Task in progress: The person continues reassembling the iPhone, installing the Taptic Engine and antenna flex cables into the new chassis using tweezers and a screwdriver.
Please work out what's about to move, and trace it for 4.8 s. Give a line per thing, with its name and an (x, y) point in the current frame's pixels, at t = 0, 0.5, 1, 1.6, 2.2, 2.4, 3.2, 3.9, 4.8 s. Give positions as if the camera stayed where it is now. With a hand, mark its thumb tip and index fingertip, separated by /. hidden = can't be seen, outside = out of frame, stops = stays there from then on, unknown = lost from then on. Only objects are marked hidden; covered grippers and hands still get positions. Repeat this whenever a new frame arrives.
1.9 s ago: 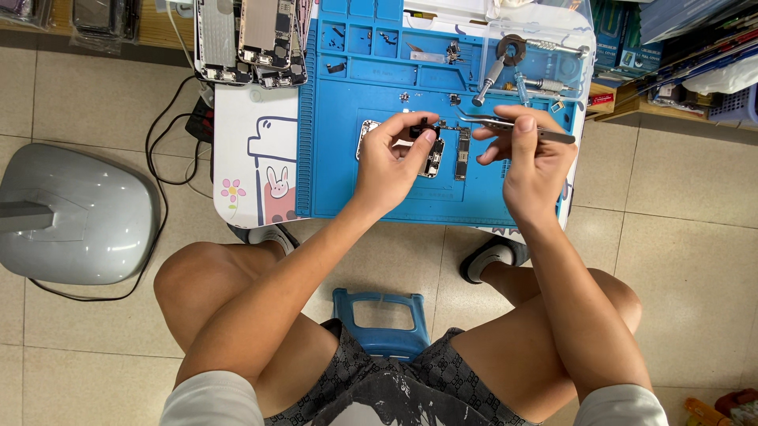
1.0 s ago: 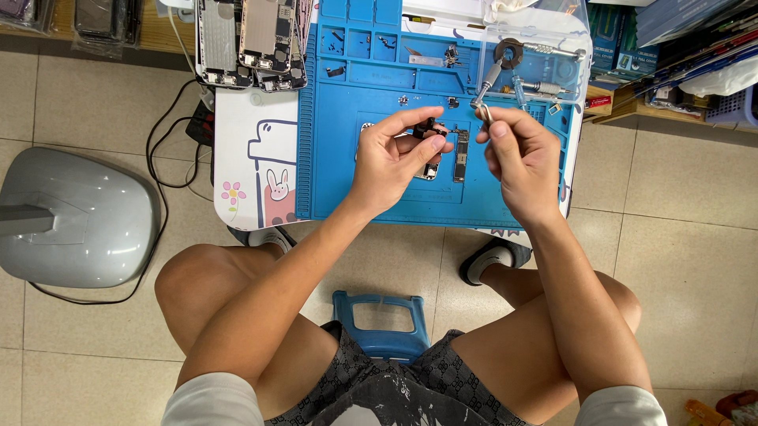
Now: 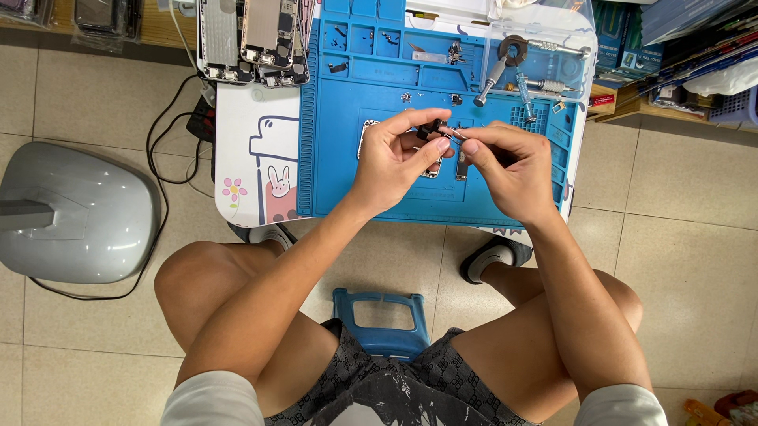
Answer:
metal tweezers: (469, 140) (472, 142) (474, 146) (468, 146) (473, 140) (476, 133) (469, 138) (481, 150) (534, 164)
small black flex cable component: (431, 129) (435, 132) (437, 132) (432, 130) (435, 128) (410, 120) (438, 128) (458, 145) (492, 157)
left hand: (448, 144)/(450, 115) (449, 146)/(450, 107) (448, 149)/(445, 109) (444, 146)/(444, 124) (446, 145)/(446, 122) (427, 132)/(431, 105) (436, 125)/(440, 118) (454, 131)/(460, 132) (428, 79)/(431, 75)
right hand: (464, 138)/(454, 133) (466, 141)/(452, 128) (465, 144)/(453, 134) (457, 146)/(444, 139) (462, 145)/(454, 132) (465, 135)/(459, 118) (457, 142)/(446, 123) (452, 146)/(459, 136) (506, 159)/(504, 148)

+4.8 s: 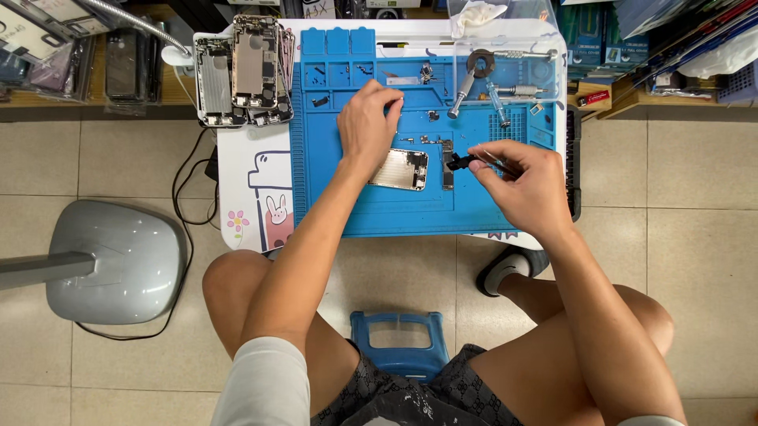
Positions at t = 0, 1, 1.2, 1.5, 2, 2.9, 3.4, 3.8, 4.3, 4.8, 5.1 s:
metal tweezers: (500, 163) (492, 164) (487, 165) (475, 189) (463, 198) (460, 207) (457, 209) stops
small black flex cable component: (459, 162) (458, 168) (457, 176) (455, 202) (447, 207) stops
left hand: (400, 100)/(402, 97) (375, 108)/(379, 98) (402, 151)/(406, 148) (424, 218)/(429, 212) (425, 225)/(429, 220) (428, 223)/(428, 223) (431, 224)/(428, 222) (433, 225)/(431, 220) (433, 224)/(433, 218) (434, 224)/(436, 211) (435, 226)/(435, 211)
right hand: (472, 162)/(470, 152) (469, 165)/(467, 152) (479, 175)/(470, 169) (465, 194)/(457, 193) (456, 206)/(449, 195) (453, 217)/(451, 205) (452, 215)/(450, 205) (453, 213)/(449, 203) (453, 213)/(450, 202) (454, 213)/(447, 205) (454, 212)/(447, 208)

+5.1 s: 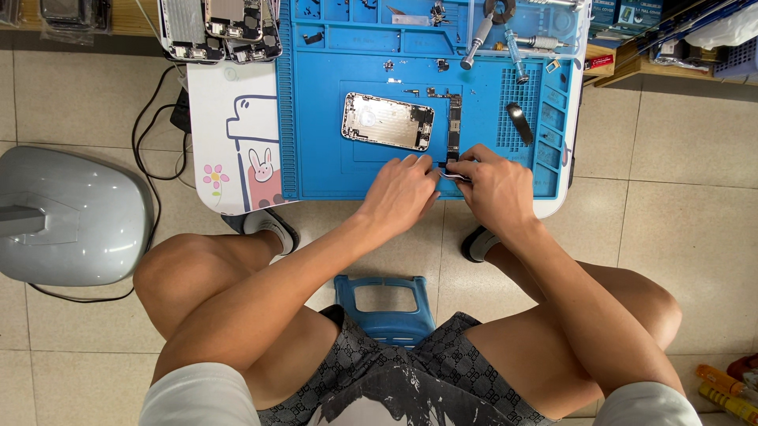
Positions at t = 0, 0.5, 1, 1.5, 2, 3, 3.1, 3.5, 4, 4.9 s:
metal tweezers: (459, 178) (470, 163) (488, 112) (513, 115) (515, 113) (514, 115) (524, 115) (523, 108) (427, 130) (406, 135)
silver iPhone chassis: (387, 122) (389, 123) (390, 122) (387, 126) (385, 125) (376, 132) (371, 134) (362, 142) stops
left hand: (436, 191)/(437, 175) (408, 137)/(411, 133) (395, 150)/(397, 142) (395, 143)/(396, 145) (407, 149)/(421, 118) (401, 151)/(408, 117) (400, 152)/(403, 116) (392, 154)/(389, 113) (380, 158)/(380, 124) (381, 154)/(378, 124)
right hand: (460, 176)/(452, 172) (450, 169)/(451, 158) (490, 116)/(464, 121) (515, 120)/(512, 102) (516, 114)/(513, 110) (520, 124)/(516, 116) (525, 114)/(521, 106) (501, 104)/(510, 105) (409, 126)/(404, 116) (398, 128)/(392, 123)

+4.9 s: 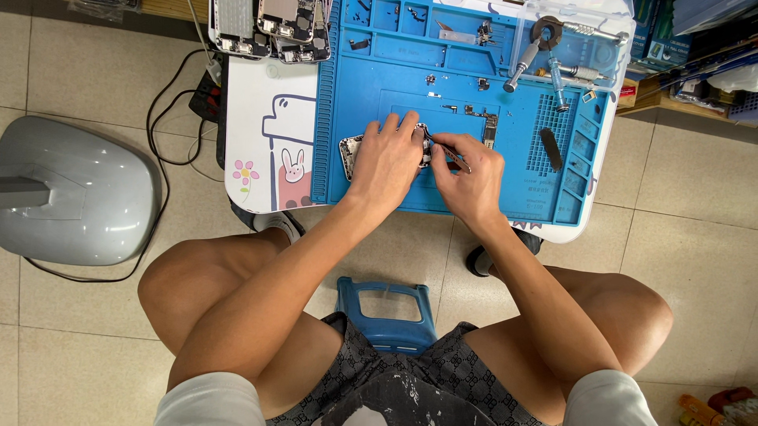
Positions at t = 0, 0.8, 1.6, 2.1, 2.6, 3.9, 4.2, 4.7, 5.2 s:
metal tweezers: (449, 153) (443, 162) (536, 143) (533, 140) (532, 163) hidden hidden hidden hidden
silver iPhone chassis: (385, 153) (385, 154) (387, 150) (401, 145) (408, 144) stops
silver precision screwdriver: (526, 60) (526, 60) (526, 60) (526, 60) (527, 59) (487, 119) stops
left hand: (412, 165)/(414, 136) (420, 158)/(416, 137) (410, 170)/(417, 139) (423, 164)/(435, 140) (417, 158)/(436, 144) (436, 142)/(442, 140) (433, 144)/(441, 140) stops
right hand: (439, 143)/(433, 138) (435, 148)/(427, 145) (532, 145)/(525, 137) (531, 157)/(531, 131) (535, 95)/(532, 57) (489, 110)/(494, 112) (481, 114)/(488, 114) stops

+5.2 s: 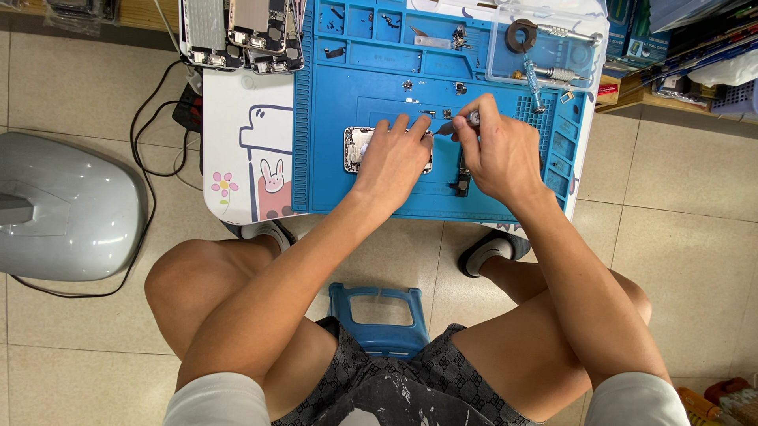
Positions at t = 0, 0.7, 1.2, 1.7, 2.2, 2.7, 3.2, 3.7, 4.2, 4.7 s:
silver precision screwdriver: (459, 124) (458, 124) (458, 125) (454, 123) (448, 121) (449, 120) (454, 120) (450, 120) (450, 122) (444, 126)
right hand: (456, 118)/(462, 118) (456, 119)/(462, 119) (457, 118)/(462, 120) (452, 113)/(455, 112) (438, 114)/(445, 103) (448, 121)/(446, 106) (441, 109)/(451, 107) (441, 112)/(447, 104) (448, 124)/(445, 112) (441, 134)/(435, 124)

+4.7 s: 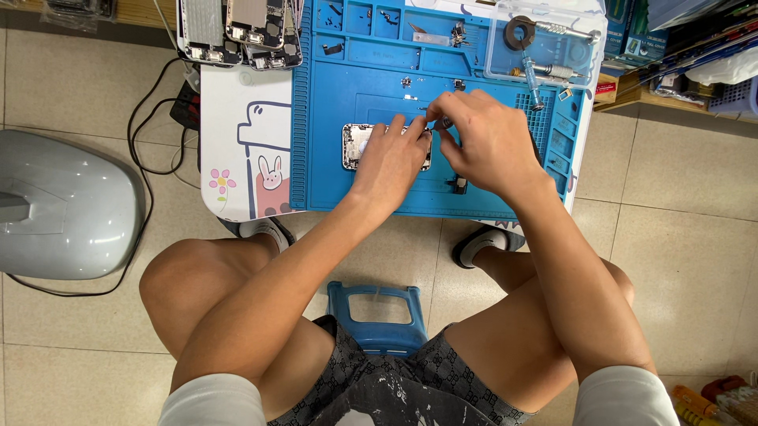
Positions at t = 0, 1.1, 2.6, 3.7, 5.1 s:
silver precision screwdriver: (443, 123) (450, 118) (453, 115) (530, 66) (500, 69)
left hand: (405, 152)/(419, 144) (403, 152)/(419, 144) (403, 152)/(418, 146) (394, 163)/(415, 140) (403, 152)/(419, 142)
right hand: (440, 131)/(434, 120) (445, 119)/(445, 108) (447, 124)/(450, 105) (522, 58)/(532, 52) (530, 123)/(529, 132)

